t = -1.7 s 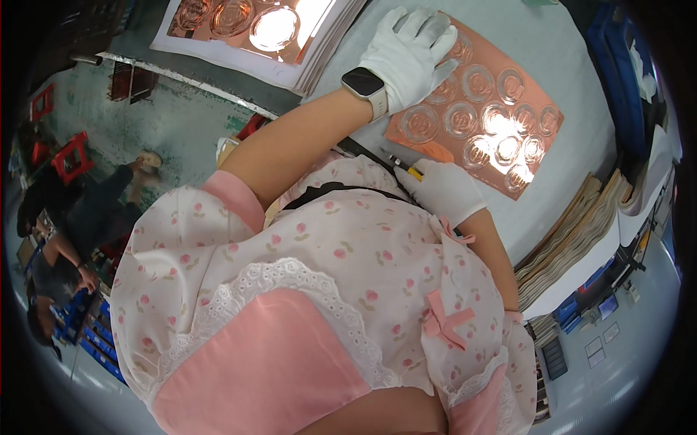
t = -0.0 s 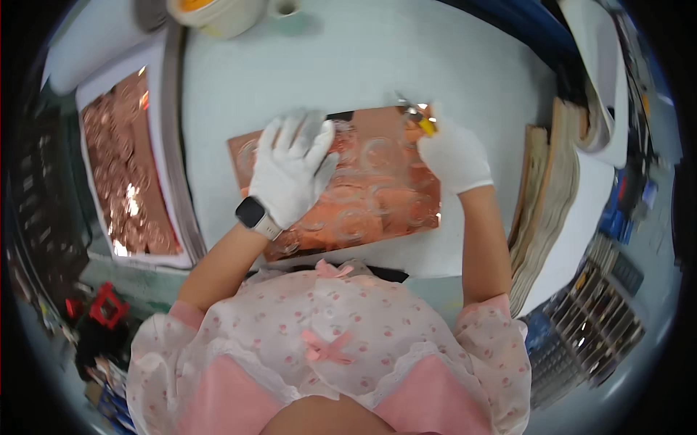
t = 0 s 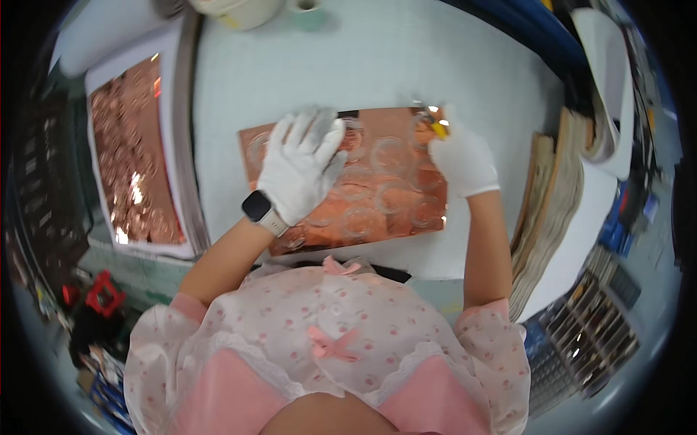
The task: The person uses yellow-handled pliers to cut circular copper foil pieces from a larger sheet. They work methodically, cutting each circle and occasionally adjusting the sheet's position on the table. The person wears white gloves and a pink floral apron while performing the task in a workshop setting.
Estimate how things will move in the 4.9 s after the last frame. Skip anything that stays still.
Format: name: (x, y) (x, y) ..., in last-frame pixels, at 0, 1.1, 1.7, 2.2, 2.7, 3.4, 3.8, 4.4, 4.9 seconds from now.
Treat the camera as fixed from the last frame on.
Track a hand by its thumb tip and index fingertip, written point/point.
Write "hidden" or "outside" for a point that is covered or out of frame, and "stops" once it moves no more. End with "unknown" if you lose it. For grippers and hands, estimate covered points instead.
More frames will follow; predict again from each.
yellow-handled pliers: (428, 116) (478, 120) (214, 205) (462, 197) (453, 204) (451, 201) (453, 203) (446, 198) (539, 292)
embossed copper foil sheet: (354, 178) (361, 158) (164, 144) (368, 129) (374, 132) (369, 128) (375, 132) (368, 128) (383, 122)
white paper interleaf sheet: hidden hidden (94, 28) (94, 28) outside outside outside (155, 101) (225, 120)
left hand: (337, 159)/(340, 124) (256, 226)/(256, 220) (57, 148)/(56, 143) (155, 78)/(161, 79) outside (156, 60)/(160, 57) (184, 74)/(154, 36) (85, 284)/(65, 298) (263, 221)/(281, 191)
right hand: (439, 138)/(442, 123) (455, 136)/(459, 135) (214, 237)/(222, 225) (430, 216)/(435, 210) (434, 214)/(432, 208) (433, 213)/(432, 206) (432, 213)/(432, 206) (426, 215)/(426, 209) (453, 295)/(468, 284)

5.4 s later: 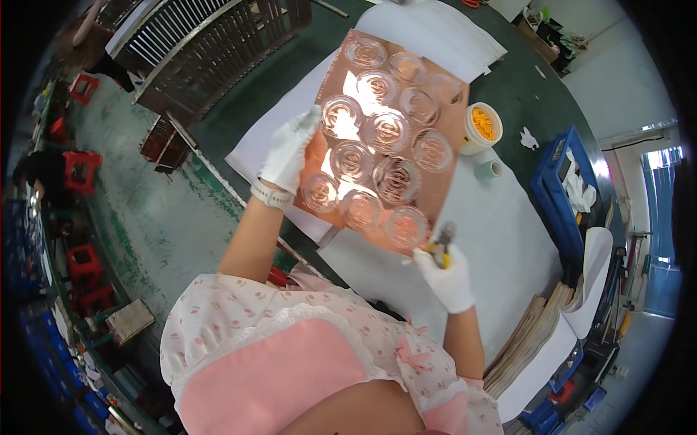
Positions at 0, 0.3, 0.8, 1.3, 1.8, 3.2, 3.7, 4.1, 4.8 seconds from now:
yellow-handled pliers: (442, 246) (385, 222) (404, 221) (414, 237) (425, 235) (414, 243) (421, 234) (443, 254) (498, 394)
embossed copper foil sheet: (384, 136) (337, 140) (330, 49) (333, 125) (348, 131) stops
left hand: (317, 116)/(325, 116) (284, 105)/(285, 100) (301, 125)/(311, 96) (380, 133)/(368, 108) (409, 80)/(388, 41) (466, 64)/(441, 31) outside (419, 29)/(408, 16) (417, 310)/(426, 297)
right hand: (417, 256)/(422, 250) (369, 232)/(368, 230) (384, 230)/(381, 225) (404, 244)/(394, 245) (419, 245)/(403, 245) (412, 250)/(392, 251) (418, 243)/(399, 246) (437, 261)/(425, 262) (496, 379)/(494, 380)

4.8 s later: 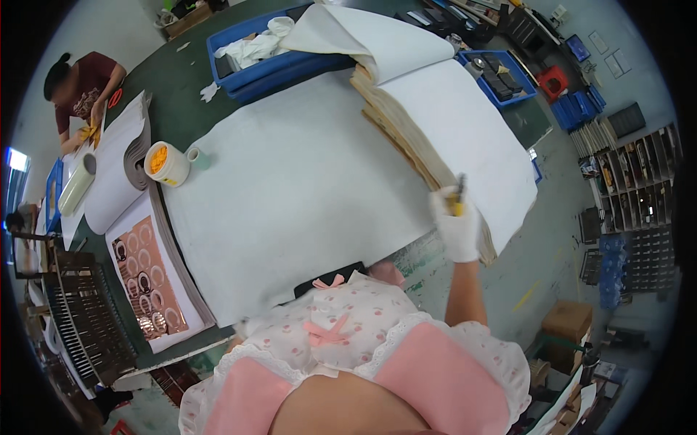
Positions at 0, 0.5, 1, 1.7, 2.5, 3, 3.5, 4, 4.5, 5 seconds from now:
yellow-handled pliers: (458, 197) (480, 192) (525, 147) (518, 145) (536, 135) (566, 128) (584, 145) (461, 139) (305, 138) (301, 164)
embossed copper foil sheet: hidden hidden (487, 152) (459, 145) (471, 136) (478, 113) (472, 125) (316, 145) (279, 182) (297, 191)
white paper interleaf sheet: (470, 141) (463, 138) (484, 79) (380, 45) (252, 50) stops
left hand: (261, 285)/(271, 264) (337, 276)/(336, 268) (449, 119)/(446, 68) (287, 15)/(273, 13) (427, 138)/(425, 139) (433, 146)/(432, 146) (407, 117)/(428, 131) (238, 137)/(257, 123) (263, 197)/(278, 171) (291, 214)/(293, 178)
right hand: (432, 197)/(437, 197) (478, 201)/(483, 192) (521, 150)/(523, 130) (511, 148)/(517, 150) (528, 138)/(535, 136) (544, 127)/(550, 126) (549, 150)/(559, 141) (437, 160)/(446, 152) (350, 113)/(291, 98) (352, 126)/(298, 115)

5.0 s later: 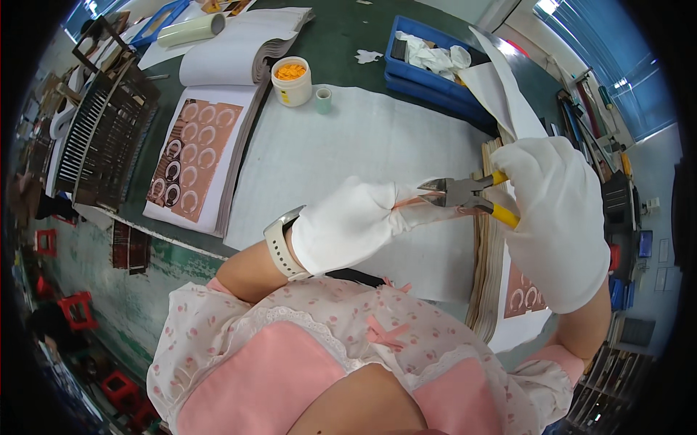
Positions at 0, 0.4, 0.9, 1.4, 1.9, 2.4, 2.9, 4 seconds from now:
embossed copper foil sheet: (423, 202) (423, 208) (435, 210) (440, 229) (443, 226) (442, 224) (440, 225) (440, 231)
left hand: (422, 218)/(432, 192) (427, 218)/(441, 193) (429, 219)/(435, 212) (445, 219)/(444, 220) (447, 223)/(447, 224) (445, 222)/(444, 223) (445, 215)/(446, 222) (452, 215)/(448, 217)
right hand: (513, 199)/(506, 167) (522, 208)/(520, 181) (503, 211)/(513, 182) (519, 206)/(513, 165) (514, 201)/(513, 168) (516, 204)/(510, 168) (510, 204)/(508, 165) (494, 210)/(505, 167)

